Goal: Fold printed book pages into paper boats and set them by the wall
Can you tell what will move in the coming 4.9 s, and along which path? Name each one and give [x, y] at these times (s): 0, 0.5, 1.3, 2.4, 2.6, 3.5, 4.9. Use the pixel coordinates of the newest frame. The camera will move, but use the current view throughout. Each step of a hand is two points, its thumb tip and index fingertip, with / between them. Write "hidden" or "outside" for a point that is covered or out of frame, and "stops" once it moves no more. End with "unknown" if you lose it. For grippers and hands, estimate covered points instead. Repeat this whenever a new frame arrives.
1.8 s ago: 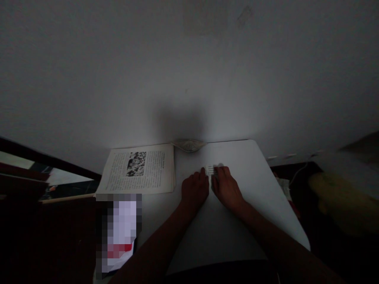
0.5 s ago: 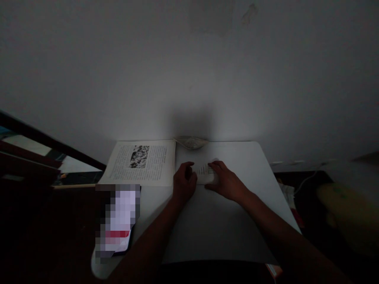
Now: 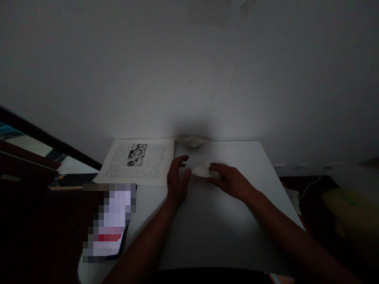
folded printed book page: [203, 170] [212, 158] [207, 174] [202, 172] [199, 167] [196, 163] [197, 161]
left hand: [189, 169]/[189, 158] [200, 164]/[195, 150] [191, 158]/[199, 157] [188, 156]/[193, 158] [184, 154]/[190, 157] [180, 154]/[183, 158] [200, 165]/[198, 162]
right hand: [210, 179]/[207, 169] [220, 158]/[222, 156] [209, 176]/[199, 180] [219, 173]/[213, 173] [225, 161]/[226, 170] [210, 179]/[209, 163] [210, 171]/[211, 159]

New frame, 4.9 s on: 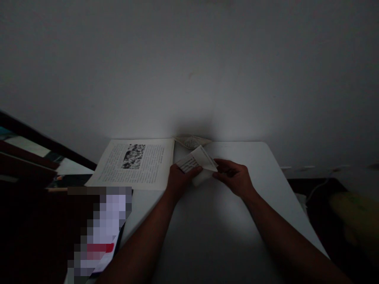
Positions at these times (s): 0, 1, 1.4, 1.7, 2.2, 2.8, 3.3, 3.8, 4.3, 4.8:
folded printed book page: [198, 164] [199, 165] [199, 165] [200, 165] [203, 168] [209, 168] [211, 180] [216, 187] [218, 189] [212, 194]
left hand: [202, 168]/[199, 164] [203, 169]/[198, 166] [204, 170]/[198, 170] [207, 174]/[201, 171] [207, 172]/[202, 173] [206, 172]/[204, 173] [205, 173]/[201, 162] [209, 180]/[203, 178] [212, 184]/[210, 182] [218, 195]/[216, 191]
right hand: [213, 175]/[213, 161] [214, 173]/[212, 169] [213, 173]/[214, 172] [215, 172]/[217, 173] [216, 171]/[219, 171] [225, 164]/[227, 165] [221, 173]/[223, 171] [220, 171]/[221, 171] [218, 171]/[219, 172] [214, 175]/[215, 175]

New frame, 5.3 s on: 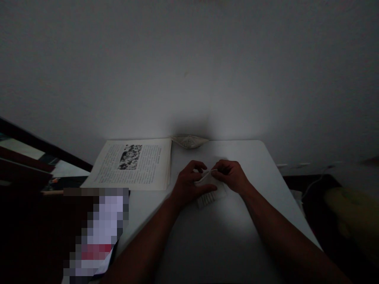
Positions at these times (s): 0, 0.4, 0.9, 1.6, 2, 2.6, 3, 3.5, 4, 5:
folded printed book page: [210, 192] [210, 190] [210, 192] [209, 181] [207, 181] [209, 182] [207, 187] [208, 191] [212, 184] [213, 184]
left hand: [217, 191]/[206, 187] [214, 191]/[198, 188] [217, 187]/[204, 188] [206, 175]/[197, 163] [202, 172]/[194, 177] [199, 171]/[196, 173] [204, 175]/[202, 173] [204, 174]/[205, 176] [197, 169]/[196, 171] [209, 180]/[202, 189]
right hand: [211, 173]/[213, 173] [212, 172]/[213, 172] [210, 172]/[212, 173] [216, 168]/[218, 169] [216, 167]/[218, 167] [217, 167]/[218, 167] [212, 172]/[213, 173] [211, 175]/[213, 174] [219, 168]/[220, 167] [218, 169]/[219, 167]

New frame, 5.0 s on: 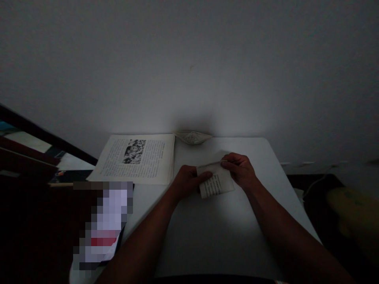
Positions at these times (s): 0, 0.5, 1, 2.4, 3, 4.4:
folded printed book page: [216, 180] [216, 184] [213, 197] [212, 179] [210, 177] [208, 178]
left hand: [212, 175]/[205, 184] [214, 181]/[207, 186] [215, 184]/[204, 192] [210, 171]/[207, 175] [209, 170]/[208, 172] [206, 168]/[206, 168]
right hand: [221, 165]/[222, 163] [220, 167]/[221, 165] [212, 181]/[212, 178] [216, 171]/[219, 170] stops

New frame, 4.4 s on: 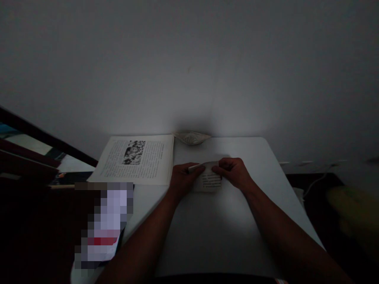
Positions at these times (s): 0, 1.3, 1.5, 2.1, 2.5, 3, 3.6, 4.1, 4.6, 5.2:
folded printed book page: [207, 177] [212, 169] [216, 172] [211, 170] [213, 171] [211, 167] [212, 170] [210, 171] [206, 161] [207, 159]
left hand: [204, 168]/[205, 168] [206, 170]/[204, 172] [209, 175]/[204, 180] [210, 176]/[208, 173] [211, 179]/[207, 178] [210, 176]/[208, 174] [210, 178]/[208, 176] [211, 177]/[209, 176] [206, 169]/[202, 167] [208, 170]/[204, 170]
right hand: [212, 170]/[217, 172] [219, 160]/[220, 161] [218, 162]/[220, 160] [213, 167]/[215, 163] [222, 157]/[222, 153] [211, 171]/[216, 159] [223, 156]/[221, 152] [217, 161]/[219, 161] [222, 157]/[219, 154] [210, 170]/[217, 160]

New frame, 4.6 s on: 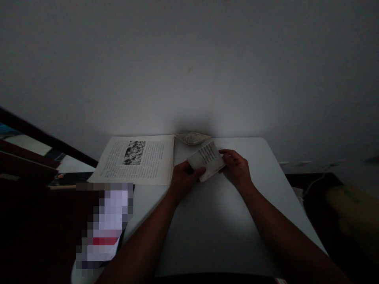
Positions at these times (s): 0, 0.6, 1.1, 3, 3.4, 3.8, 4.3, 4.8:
left hand: [206, 169]/[203, 167] [208, 170]/[205, 170] [208, 170]/[210, 179] [206, 172]/[209, 180] [207, 172]/[207, 183] [209, 172]/[205, 185] [209, 173]/[203, 186] [203, 166]/[199, 181]
right hand: [222, 157]/[219, 153] [210, 170]/[217, 160] [210, 170]/[215, 165] [219, 162]/[215, 168] [223, 158]/[214, 161] [219, 161]/[213, 161] stops

